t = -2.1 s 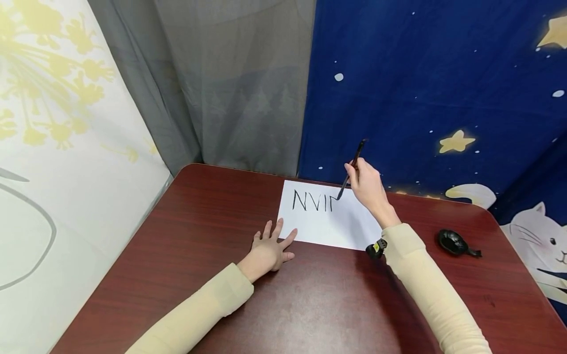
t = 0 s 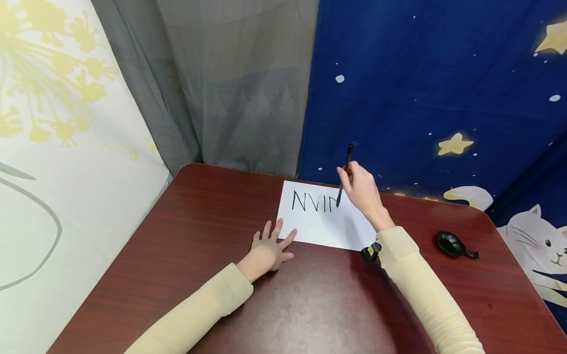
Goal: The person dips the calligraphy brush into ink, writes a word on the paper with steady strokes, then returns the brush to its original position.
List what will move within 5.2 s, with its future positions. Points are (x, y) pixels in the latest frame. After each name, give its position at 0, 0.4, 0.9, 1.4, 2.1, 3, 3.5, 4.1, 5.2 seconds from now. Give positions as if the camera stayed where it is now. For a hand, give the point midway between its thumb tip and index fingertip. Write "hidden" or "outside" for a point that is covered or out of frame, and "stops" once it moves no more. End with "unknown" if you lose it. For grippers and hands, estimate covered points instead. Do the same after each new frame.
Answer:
dark calligraphy brush: (345, 174) (344, 176) (342, 176) (340, 177) (354, 165) (367, 164) (364, 166) (362, 170) (361, 172)
right hand: (337, 172) (336, 173) (334, 175) (332, 175) (347, 162) (358, 160) (356, 163) (355, 166) (355, 168)

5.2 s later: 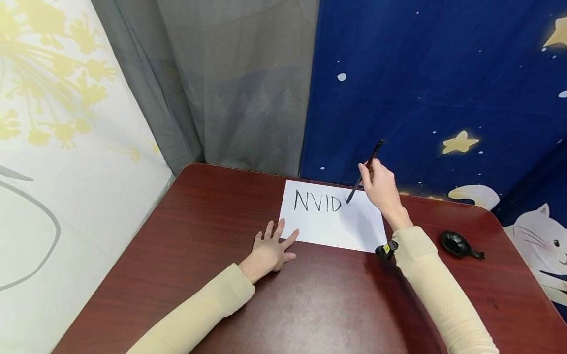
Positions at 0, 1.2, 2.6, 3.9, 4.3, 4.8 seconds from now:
dark calligraphy brush: (364, 171) (363, 174) (368, 170) (377, 167) (375, 171) (375, 172)
right hand: (358, 167) (356, 170) (360, 166) (370, 164) (368, 166) (368, 168)

